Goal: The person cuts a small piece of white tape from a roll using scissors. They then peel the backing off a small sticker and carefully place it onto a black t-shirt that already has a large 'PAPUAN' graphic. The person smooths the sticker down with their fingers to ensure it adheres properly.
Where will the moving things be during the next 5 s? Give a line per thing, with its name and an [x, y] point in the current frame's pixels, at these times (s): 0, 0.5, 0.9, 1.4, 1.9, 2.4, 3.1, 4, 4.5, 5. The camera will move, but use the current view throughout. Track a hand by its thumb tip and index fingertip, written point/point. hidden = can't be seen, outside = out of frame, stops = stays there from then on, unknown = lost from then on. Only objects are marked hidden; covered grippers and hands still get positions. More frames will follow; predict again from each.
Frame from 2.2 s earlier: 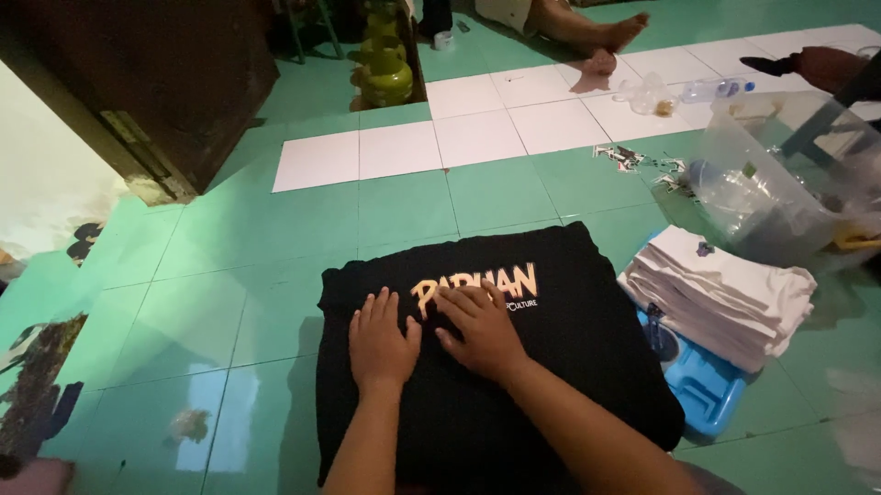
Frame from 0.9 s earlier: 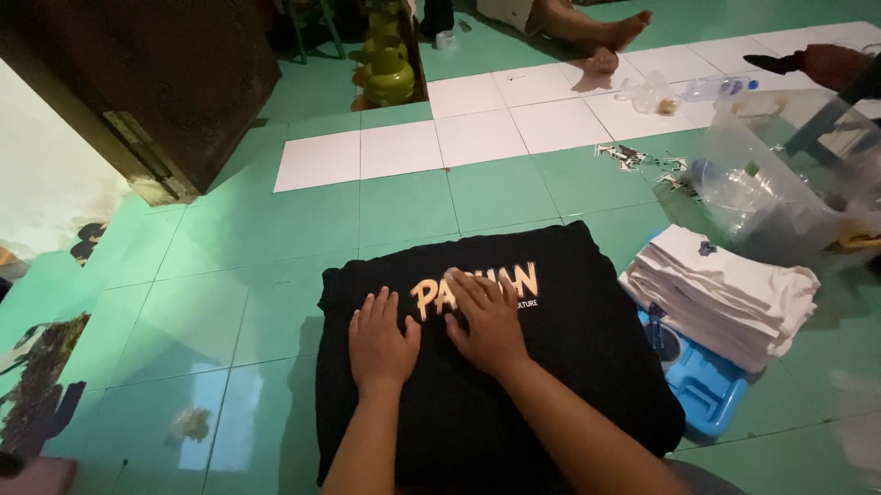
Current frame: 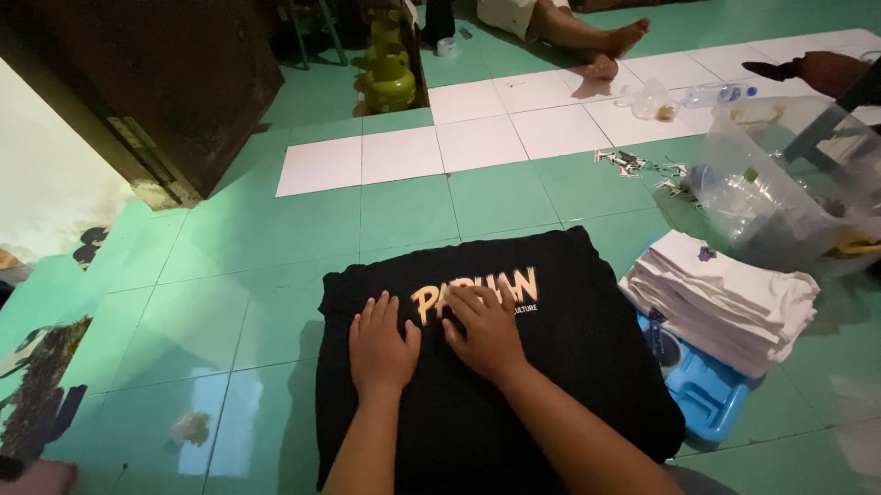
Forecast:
small piece of whitish translucent tape: [450, 290] [450, 288] [457, 286] [454, 273] [458, 277] [473, 273] [466, 294] [478, 287] [485, 283] [485, 288]
right hand: [444, 321]/[446, 300] [447, 320]/[446, 297] [449, 318]/[449, 291] [441, 327]/[447, 275] [439, 326]/[454, 280] [450, 313]/[469, 275] [457, 316]/[463, 303] [454, 317]/[455, 312] [482, 315]/[487, 300] [476, 322]/[478, 296]

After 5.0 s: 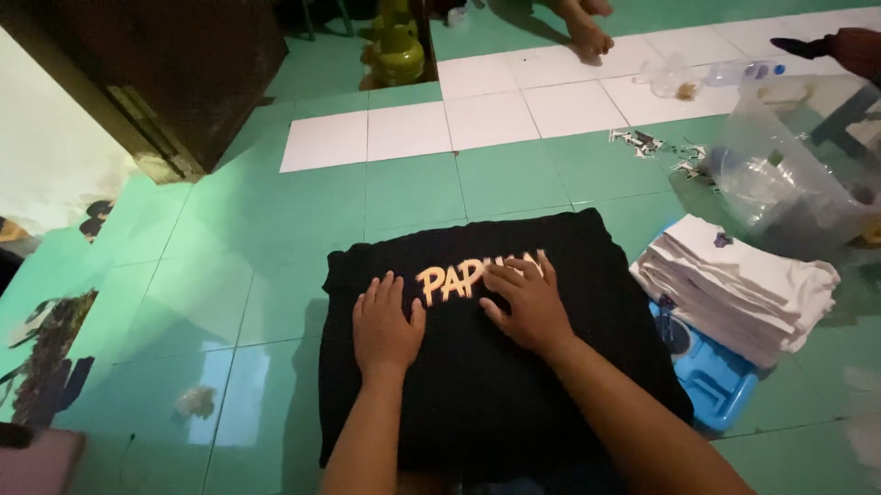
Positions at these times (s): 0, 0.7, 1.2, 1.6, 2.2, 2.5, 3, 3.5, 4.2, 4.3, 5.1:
small piece of whitish translucent tape: [491, 269] [488, 274] [495, 268] [490, 279] [497, 269] [498, 264] [503, 246] [502, 255] [505, 247] [501, 264] [501, 263]
right hand: [481, 303]/[484, 277] [485, 296]/[487, 281] [488, 295]/[490, 274] [484, 298]/[486, 285] [493, 288]/[495, 278] [492, 292]/[492, 266] [493, 290]/[498, 251] [489, 290]/[496, 257] [491, 293]/[501, 250] [485, 296]/[494, 267] [495, 288]/[497, 267]

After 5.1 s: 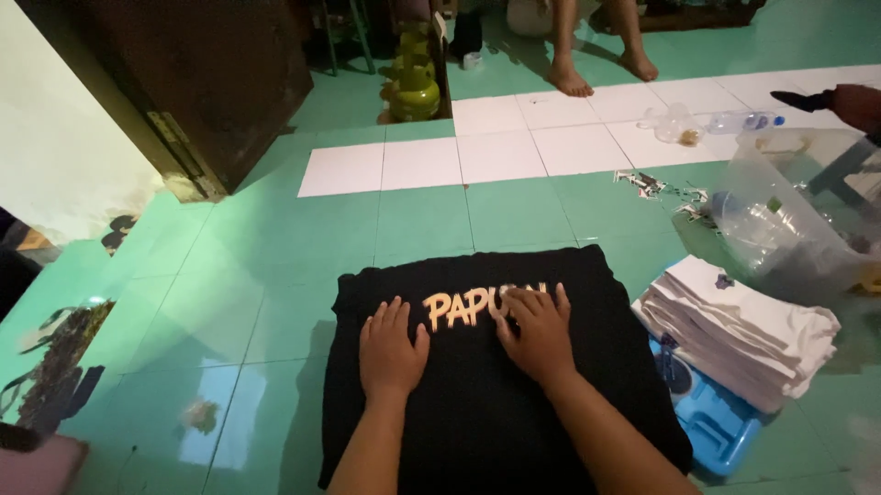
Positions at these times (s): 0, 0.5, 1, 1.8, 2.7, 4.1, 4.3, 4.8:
small piece of whitish translucent tape: [507, 294] [503, 291] [502, 301] [508, 289] [503, 310] [486, 301] [512, 271] [529, 283]
right hand: [500, 318]/[503, 298] [500, 322]/[497, 294] [498, 322]/[498, 309] [501, 319]/[502, 288] [500, 322]/[494, 318] [479, 336]/[480, 300] [494, 317]/[506, 272] [520, 305]/[525, 281]

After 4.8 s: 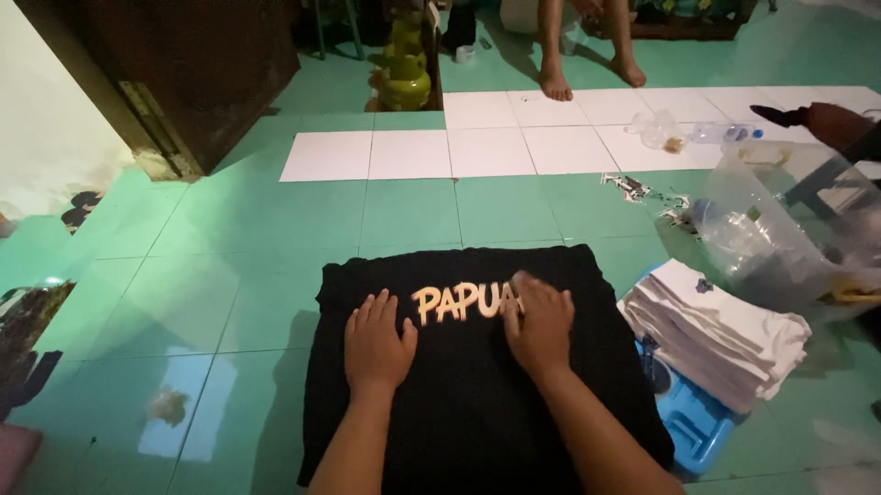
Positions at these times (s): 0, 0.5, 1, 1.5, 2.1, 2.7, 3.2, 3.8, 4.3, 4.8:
small piece of whitish translucent tape: [519, 281] [506, 291] [508, 287] [519, 295] [518, 308] [517, 301] [524, 290] [511, 274] [502, 283] [533, 263]
right hand: [510, 302]/[516, 278] [495, 315]/[501, 299] [504, 308]/[503, 290] [516, 300]/[512, 304] [514, 321]/[514, 316] [506, 331]/[512, 308] [507, 329]/[519, 292] [495, 320]/[508, 270] [487, 323]/[495, 281] [505, 308]/[528, 262]

